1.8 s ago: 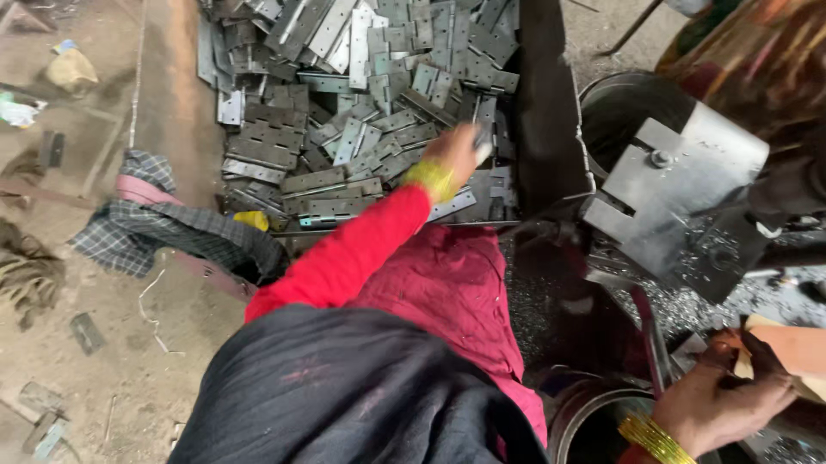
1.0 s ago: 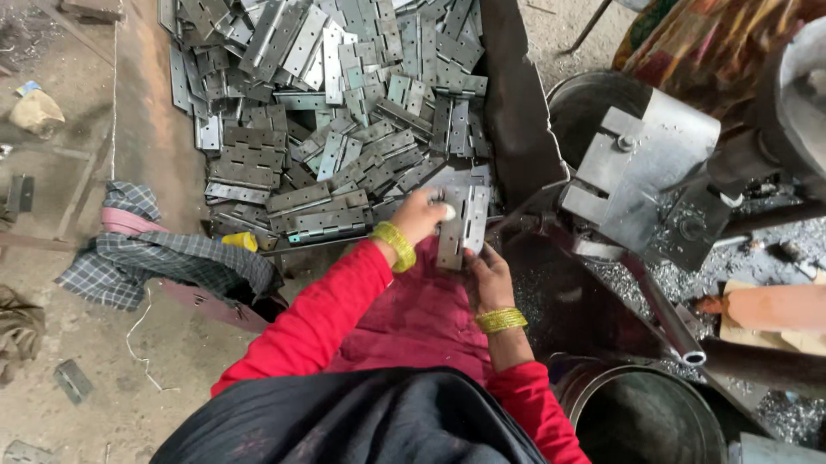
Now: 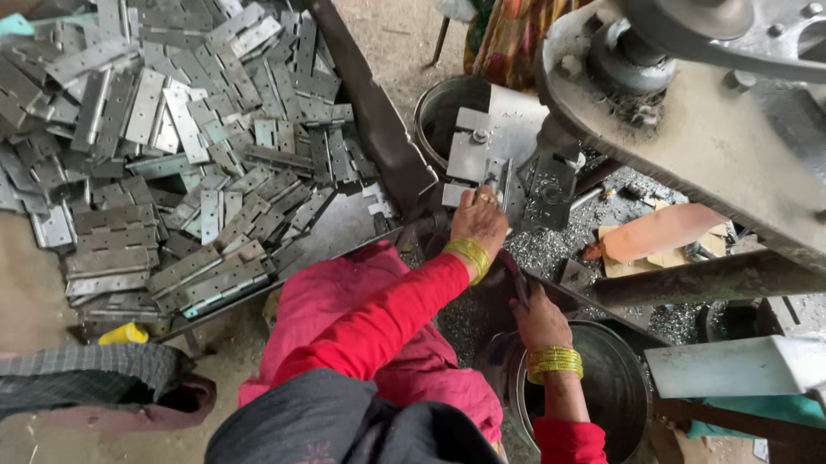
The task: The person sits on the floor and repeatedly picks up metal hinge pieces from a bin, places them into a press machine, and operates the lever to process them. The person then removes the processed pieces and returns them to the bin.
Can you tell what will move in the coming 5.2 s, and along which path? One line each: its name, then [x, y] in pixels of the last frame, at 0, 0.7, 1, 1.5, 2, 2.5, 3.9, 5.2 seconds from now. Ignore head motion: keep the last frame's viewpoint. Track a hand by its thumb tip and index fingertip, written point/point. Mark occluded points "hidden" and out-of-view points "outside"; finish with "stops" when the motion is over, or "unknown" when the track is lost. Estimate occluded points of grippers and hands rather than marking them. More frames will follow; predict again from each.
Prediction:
metal press lever: [515, 280] [508, 298] [504, 302] [507, 300] [523, 277] [521, 279] [522, 288] [513, 260]
steel hinge: [499, 187] [497, 165] [506, 150] [514, 135] hidden hidden hidden hidden
steel hinge: hidden hidden hidden hidden [537, 199] [504, 201] [517, 145] [481, 63]
left hand: [496, 230]/[493, 225] [485, 165]/[489, 160] [484, 166]/[478, 162] [497, 185]/[492, 175] [520, 220]/[538, 202] [505, 225]/[500, 220] [503, 183]/[502, 183] [469, 94]/[466, 72]
right hand: [517, 303]/[534, 292] [505, 306]/[519, 312] [510, 310]/[523, 315] [503, 324]/[509, 316] [547, 267]/[611, 250] [539, 274]/[567, 263] [512, 312]/[531, 313] [577, 249]/[623, 242]

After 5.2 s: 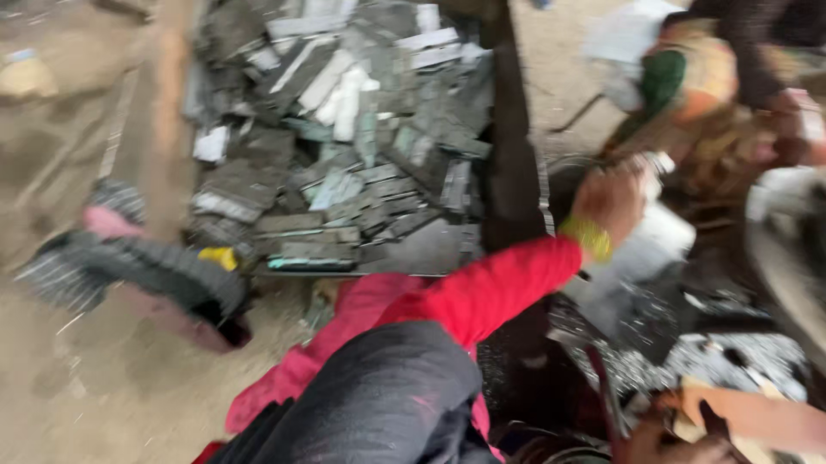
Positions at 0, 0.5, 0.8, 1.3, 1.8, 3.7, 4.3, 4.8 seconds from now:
metal press lever: [604, 389] [604, 389] [604, 389] [604, 389] [599, 390] [567, 395] [552, 400] [598, 398]
steel hinge: hidden hidden [426, 200] [491, 252] [602, 300] [626, 259] [646, 249] hidden
left hand: [621, 191]/[628, 170] [404, 171]/[403, 170] [403, 182]/[405, 180] [481, 245]/[482, 239] [582, 319]/[577, 319] [617, 278]/[612, 276] [603, 282]/[596, 284] [615, 334]/[639, 327]

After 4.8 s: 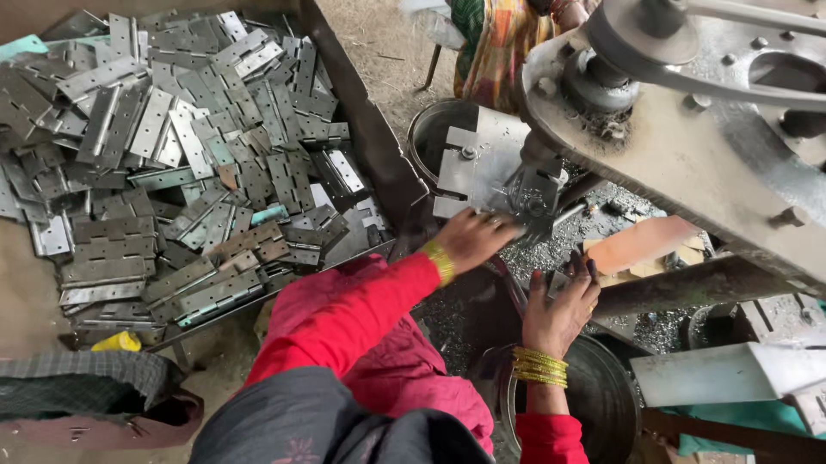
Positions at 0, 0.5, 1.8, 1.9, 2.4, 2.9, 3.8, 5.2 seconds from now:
metal press lever: [514, 289] [509, 286] [508, 304] [501, 315] [507, 306] [531, 283] [531, 283] [494, 315]
steel hinge: [523, 226] [491, 211] [498, 155] [499, 154] [501, 150] [495, 142] stops
steel hinge: hidden hidden hidden hidden hidden [322, 174] [418, 247] [491, 200]
left hand: [508, 233]/[523, 219] [495, 246]/[487, 231] [503, 179]/[496, 174] [506, 171]/[501, 166] [488, 171]/[487, 162] [347, 185]/[328, 189] [404, 261]/[391, 229] [478, 227]/[479, 231]
right hand: [533, 273]/[581, 259] [515, 285]/[543, 278] [499, 328]/[514, 332] [501, 328]/[516, 335] [499, 334]/[513, 326] [541, 289]/[551, 283] [424, 255]/[422, 248] [496, 326]/[507, 334]

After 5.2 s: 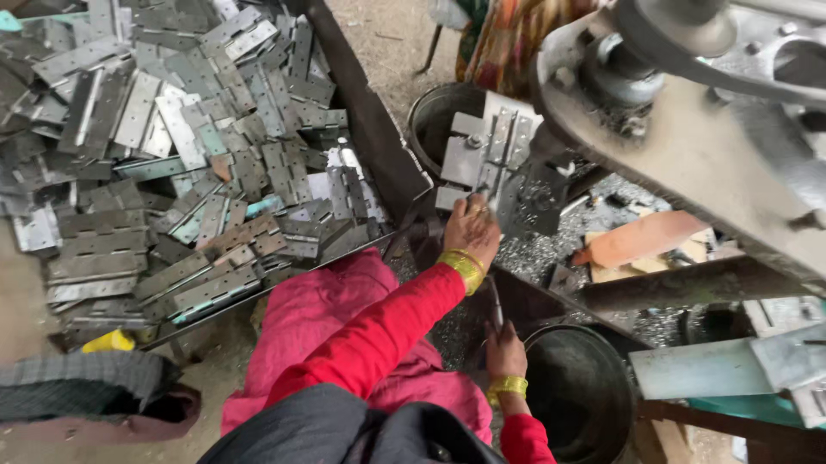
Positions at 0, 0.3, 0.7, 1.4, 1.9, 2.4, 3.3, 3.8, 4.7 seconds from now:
metal press lever: [496, 307] [504, 299] [502, 299] [507, 294] [519, 292] [519, 292] [504, 298] [500, 299] [510, 295]
steel hinge: [494, 189] [497, 171] [500, 159] [505, 147] hidden hidden hidden hidden hidden
steel hinge: hidden hidden hidden hidden [503, 194] [489, 199] [492, 186] [492, 172] [492, 149]
left hand: [481, 218]/[481, 222] [482, 206]/[477, 207] [469, 164]/[485, 167] [491, 186]/[487, 187] [484, 224]/[491, 196] [516, 207]/[507, 205] [474, 184]/[487, 174] [506, 200]/[498, 207] [489, 181]/[488, 173]
right hand: [497, 317]/[508, 325] [504, 311]/[516, 317] [503, 313]/[517, 313] [504, 321]/[516, 329] [528, 278]/[566, 261] [540, 274]/[568, 261] [503, 314]/[516, 317] [502, 315]/[516, 317] [502, 320]/[513, 325]

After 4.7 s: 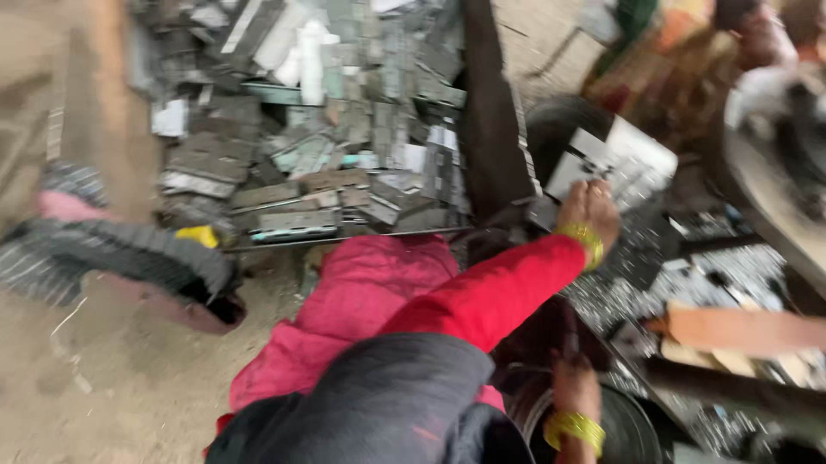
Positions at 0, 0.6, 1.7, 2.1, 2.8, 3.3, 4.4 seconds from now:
metal press lever: [569, 333] [565, 336] [579, 318] [571, 335] [561, 333] [569, 330] [582, 324]
steel hinge: [625, 180] [648, 172] [648, 172] [648, 172] [648, 172] hidden hidden
steel hinge: hidden [435, 155] [592, 229] [599, 218] [612, 192] [623, 181] hidden
left hand: [591, 210]/[593, 201] [427, 184]/[412, 176] [569, 270]/[562, 268] [583, 247]/[589, 236] [584, 189]/[596, 193] [589, 207]/[584, 206] [595, 252]/[596, 240]
right hand: [545, 352]/[554, 360] [549, 356]/[563, 366] [566, 332]/[585, 346] [552, 353]/[571, 359] [549, 349]/[561, 356] [550, 355]/[564, 355] [588, 329]/[613, 328]

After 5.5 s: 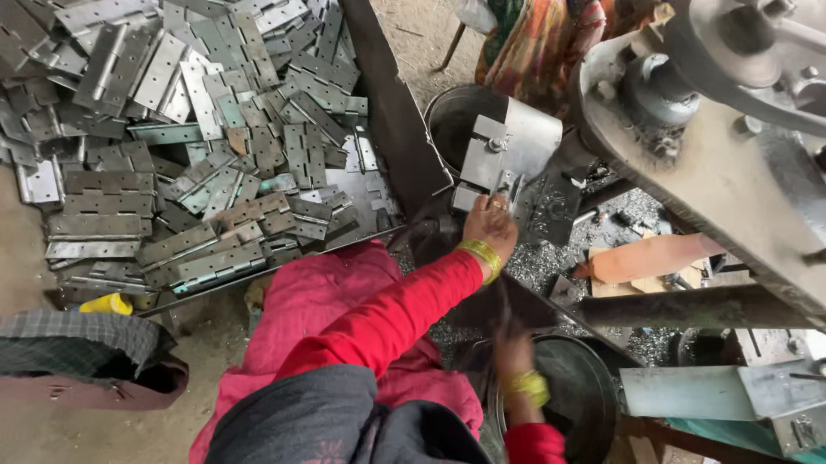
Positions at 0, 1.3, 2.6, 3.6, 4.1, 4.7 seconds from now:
metal press lever: [503, 307] [508, 321] [566, 310] [515, 292] [500, 308] [510, 300]
steel hinge: [510, 191] [523, 146] [537, 137] [537, 137] [537, 137] hidden
steel hinge: hidden hidden [486, 208] [510, 183] [518, 162] [525, 154]
left hand: [496, 198]/[505, 195] [513, 166]/[516, 164] [461, 233]/[468, 219] [495, 200]/[499, 196] [493, 157]/[503, 159] [501, 199]/[500, 191]
right hand: [504, 320]/[511, 319] [489, 327]/[502, 329] [495, 248]/[528, 228] [499, 318]/[510, 321] [501, 317]/[514, 320] [503, 317]/[525, 315]

